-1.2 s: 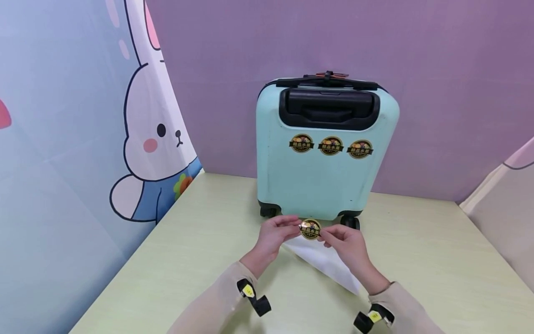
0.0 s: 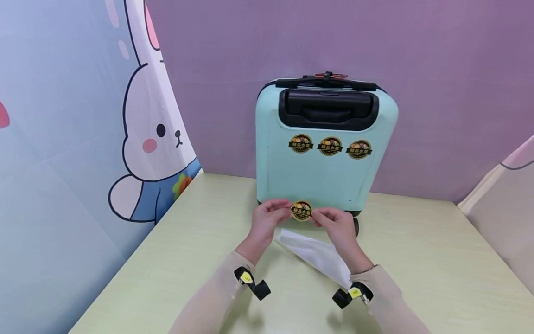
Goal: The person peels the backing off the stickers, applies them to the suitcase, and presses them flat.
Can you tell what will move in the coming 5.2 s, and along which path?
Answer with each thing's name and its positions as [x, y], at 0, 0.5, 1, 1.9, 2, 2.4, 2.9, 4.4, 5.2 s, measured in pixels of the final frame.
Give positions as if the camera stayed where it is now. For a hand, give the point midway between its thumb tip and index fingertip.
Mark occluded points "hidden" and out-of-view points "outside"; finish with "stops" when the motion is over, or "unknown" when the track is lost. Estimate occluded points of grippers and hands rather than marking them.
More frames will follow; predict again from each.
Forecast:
round black and gold sticker: [302, 211] [297, 196] [291, 183] [282, 165] stops
left hand: [289, 206] [284, 193] [278, 182] [269, 163] [269, 163] [269, 163] [269, 165] [265, 164] [262, 163]
right hand: [311, 213] [306, 198] [300, 183] [292, 165] [292, 165] [290, 167] [289, 171] [299, 148] [290, 149]

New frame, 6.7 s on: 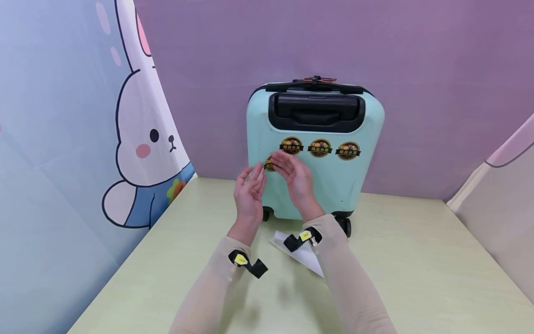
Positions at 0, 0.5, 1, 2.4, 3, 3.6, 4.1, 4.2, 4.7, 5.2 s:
left hand: [254, 172] [245, 175] [240, 181] [257, 207] [274, 225] [287, 242] [293, 254] stops
right hand: [280, 153] [280, 153] [275, 156] [277, 188] [286, 209] [300, 226] [314, 232] [316, 234] [322, 247] [321, 242]

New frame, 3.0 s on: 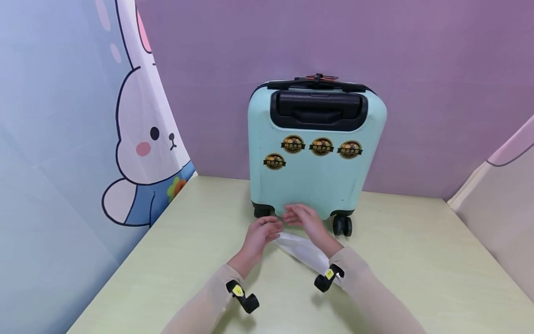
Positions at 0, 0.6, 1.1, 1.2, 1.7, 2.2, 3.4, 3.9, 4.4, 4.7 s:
white sticker backing sheet: [310, 255] [310, 255] [319, 258] [318, 259] [318, 257] [314, 249] [319, 210] stops
left hand: [275, 224] [288, 241] [294, 252] [294, 255] [291, 256] [291, 253] [302, 229] [308, 229] stops
right hand: [287, 208] [302, 225] [315, 231] [317, 233] [323, 246] [323, 241] [314, 235] stops

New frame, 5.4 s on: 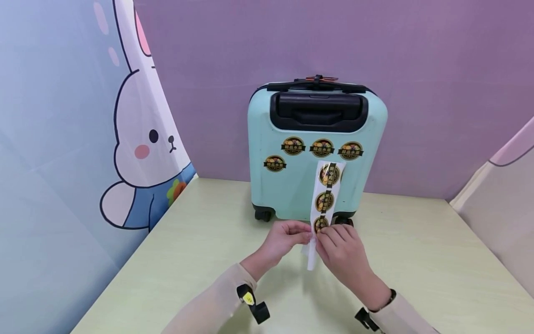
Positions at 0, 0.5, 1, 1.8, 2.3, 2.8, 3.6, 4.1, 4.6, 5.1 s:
white sticker backing sheet: [321, 212] [322, 213] [322, 213] [318, 213] [318, 213] [320, 216] [317, 220] [318, 225] [317, 239] [315, 257]
round black and gold sticker: [321, 225] [322, 226] [323, 225] [321, 228] [321, 230] [325, 232] [331, 233] stops
left hand: [310, 233] [310, 233] [310, 232] [307, 231] [305, 231] [304, 232] [300, 233] [301, 237] [302, 246] [302, 251]
right hand: [317, 237] [320, 238] [321, 237] [327, 237] [328, 235] [331, 235] [339, 234] stops

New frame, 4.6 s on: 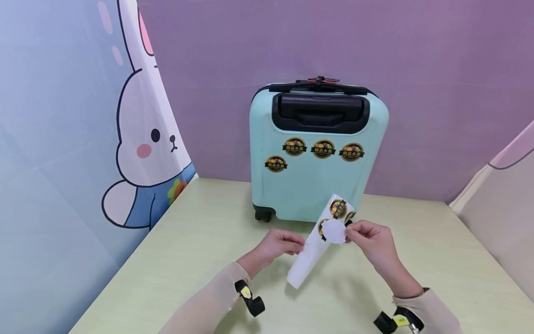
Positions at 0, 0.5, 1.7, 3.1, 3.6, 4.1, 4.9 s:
white sticker backing sheet: [318, 239] [315, 257] [310, 254] stops
round black and gold sticker: [334, 231] [331, 231] [327, 233] [321, 219] [315, 223] stops
left hand: [302, 246] [302, 252] [291, 245] [314, 227] [312, 231] [309, 232] [308, 234]
right hand: [344, 233] [341, 233] [338, 235] [330, 220] [324, 225] [325, 228] [326, 233]

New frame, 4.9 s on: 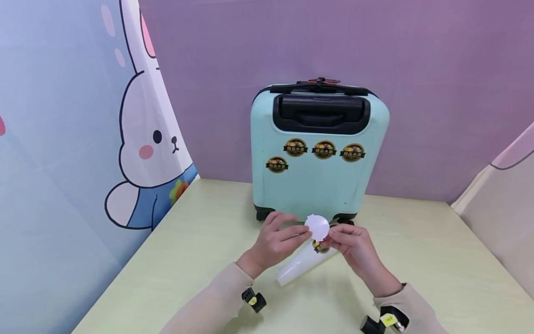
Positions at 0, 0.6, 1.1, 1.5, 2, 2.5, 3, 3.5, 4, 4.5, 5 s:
round black and gold sticker: [317, 227] [307, 212] [304, 206] [304, 202] [308, 204] [308, 203] [307, 203] [305, 197] [306, 188] [305, 180] [305, 172]
left hand: [309, 234] [298, 217] [293, 210] [295, 208] [299, 212] [301, 213] [300, 212] [299, 205] [299, 196] [298, 186] [298, 179]
right hand: [327, 233] [336, 228] [333, 221] [331, 216] [323, 209] [320, 207] [316, 205] [316, 200] [316, 190] [315, 181] [314, 173]

